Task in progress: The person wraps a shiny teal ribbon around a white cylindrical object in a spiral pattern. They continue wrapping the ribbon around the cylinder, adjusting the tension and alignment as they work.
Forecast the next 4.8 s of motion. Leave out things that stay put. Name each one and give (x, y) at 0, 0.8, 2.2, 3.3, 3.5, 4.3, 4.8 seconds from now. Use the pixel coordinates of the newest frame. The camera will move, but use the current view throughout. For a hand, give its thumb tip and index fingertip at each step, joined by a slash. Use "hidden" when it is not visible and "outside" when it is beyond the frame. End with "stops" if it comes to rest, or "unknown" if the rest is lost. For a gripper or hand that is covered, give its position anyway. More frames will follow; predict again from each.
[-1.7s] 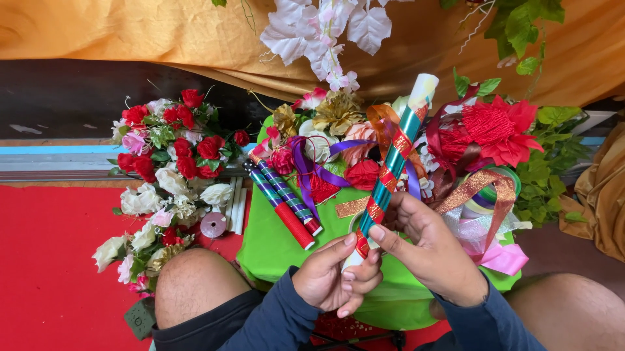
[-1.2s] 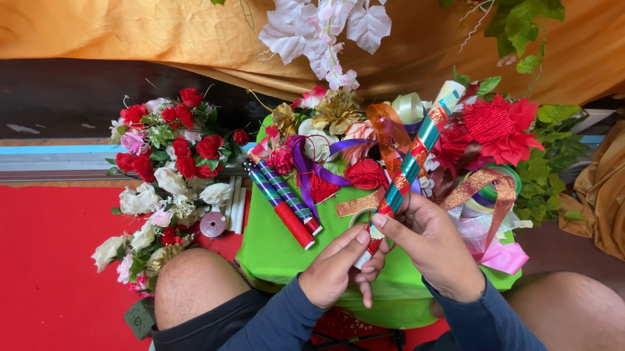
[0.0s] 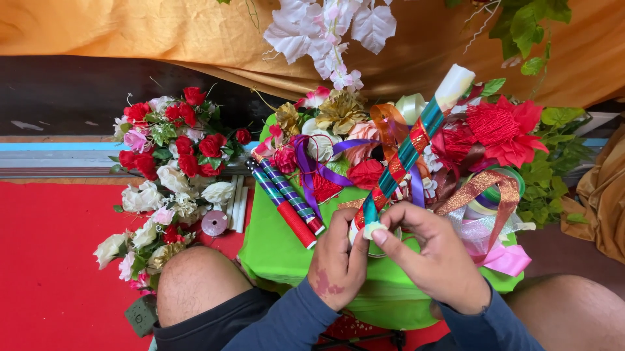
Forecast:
white tube wrapped in red ribbon: (405, 156) (431, 200) (342, 204) (363, 221) (363, 221) (355, 227) (358, 233)
shiny teal ribbon: (402, 161) (462, 162) (350, 260) (379, 250) (379, 250) (376, 243) (374, 244)
left hand: (364, 230)/(364, 217) (392, 260)/(381, 233) (354, 219)/(336, 205) (362, 230)/(360, 219) (363, 231)/(361, 220) (347, 227)/(370, 213) (356, 230)/(373, 223)
right hand: (375, 231)/(382, 237) (408, 219)/(458, 154) (362, 301)/(359, 224) (397, 231)/(403, 231) (398, 235)/(404, 235) (389, 231)/(390, 222) (373, 232)/(380, 225)

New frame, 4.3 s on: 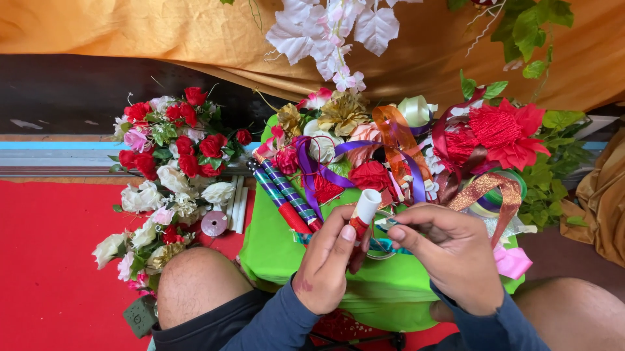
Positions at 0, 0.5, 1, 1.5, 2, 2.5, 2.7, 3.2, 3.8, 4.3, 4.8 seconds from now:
white tube wrapped in red ribbon: (358, 229) (361, 235) (360, 235) (357, 225) (339, 240) (356, 231) stops
shiny teal ribbon: (379, 245) (377, 246) (378, 247) (388, 255) (382, 255) (375, 247) (375, 247) (373, 248) stops
left hand: (350, 228)/(373, 215) (359, 232)/(376, 225) (358, 233)/(377, 219) (374, 234)/(361, 208) (332, 217)/(363, 200) (352, 228)/(371, 211) (359, 232)/(370, 208) (356, 225)/(371, 213) (355, 224)/(372, 212) (356, 225)/(372, 210) (356, 224)/(368, 216)
right hand: (392, 233)/(393, 224) (376, 234)/(383, 227) (375, 230)/(383, 225) (401, 213)/(407, 213) (394, 214)/(400, 213) (374, 231)/(378, 225) (371, 230)/(378, 225) (368, 231)/(376, 230) (367, 231)/(376, 231) stops

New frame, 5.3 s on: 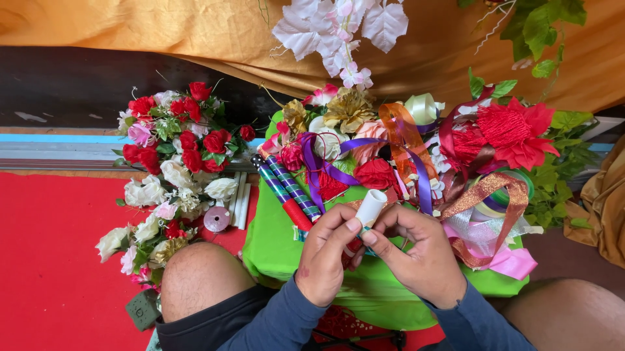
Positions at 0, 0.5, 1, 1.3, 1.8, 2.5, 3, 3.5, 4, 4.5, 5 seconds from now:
white tube wrapped in red ribbon: (356, 239) (356, 242) (371, 218) (378, 217) (371, 217) (361, 241) (363, 247) (378, 212) (373, 208) (371, 239) (381, 209)
shiny teal ribbon: (369, 246) (379, 248) (383, 248) (385, 248) (386, 249) (385, 244) (373, 222) (382, 207) (384, 215) (382, 216) (381, 207)
left hand: (357, 220)/(358, 234) (357, 222)/(373, 217) (373, 227)/(371, 204) (378, 232)/(373, 209) (374, 226)/(374, 206) (360, 222)/(367, 210) (361, 228)/(372, 217) (375, 228)/(369, 218) (366, 223)/(372, 216) (364, 228)/(387, 235) (374, 228)/(374, 240)
right hand: (366, 234)/(376, 241) (373, 226)/(383, 231) (384, 217)/(383, 193) (388, 218)/(389, 196) (385, 216)/(384, 190) (382, 224)/(386, 224) (380, 233)/(373, 228) (386, 215)/(391, 212) (389, 217)/(392, 217) (386, 222)/(380, 224) (383, 213)/(394, 223)

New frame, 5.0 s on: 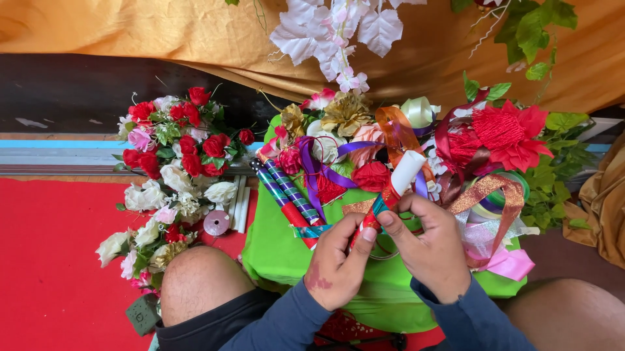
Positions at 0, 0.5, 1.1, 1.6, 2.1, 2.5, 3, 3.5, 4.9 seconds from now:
white tube wrapped in red ribbon: (379, 211) (365, 217) (374, 242) (382, 202) (374, 206) (373, 210) (370, 218) (369, 219) (366, 213)
shiny teal ribbon: (379, 209) (373, 212) (378, 228) (377, 205) (374, 209) (373, 210) (371, 212) (369, 214) (366, 214)
left hand: (373, 229)/(373, 242) (356, 221)/(374, 235) (361, 238)/(385, 269) (370, 228)/(377, 228) (359, 224)/(375, 244) (359, 226)/(376, 246) (357, 226)/(375, 250) (356, 227)/(375, 254) (351, 220)/(369, 252)
right hand: (382, 215)/(392, 224) (383, 222)/(384, 221) (382, 242)/(379, 255) (383, 214)/(391, 224) (383, 222)/(388, 226) (382, 224)/(385, 227) (381, 226)/(388, 230) (383, 229)/(388, 232) (375, 233)/(380, 232)

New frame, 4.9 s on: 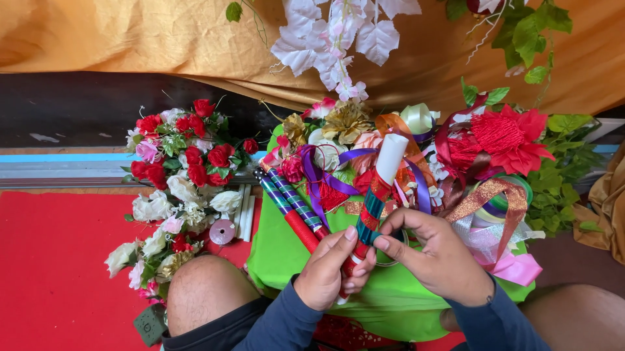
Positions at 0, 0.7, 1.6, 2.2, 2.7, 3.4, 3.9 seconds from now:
white tube wrapped in red ribbon: (368, 221) (384, 212) (381, 213) (391, 190) (384, 184) (394, 204) (394, 176)
shiny teal ribbon: (368, 222) (382, 213) (378, 219) (391, 188) (378, 201) (393, 205) (389, 186)
left hand: (353, 229)/(373, 260) (368, 237)/(370, 248) (359, 236)/(371, 234) (365, 233)/(370, 245) (356, 228)/(373, 245) (358, 232)/(385, 277) (358, 232)/(371, 238)
right hand: (377, 241)/(383, 240) (379, 232)/(387, 233) (377, 244)/(362, 230) (383, 224)/(389, 233) (382, 232)/(387, 234) (377, 245)/(363, 218) (381, 229)/(386, 232)

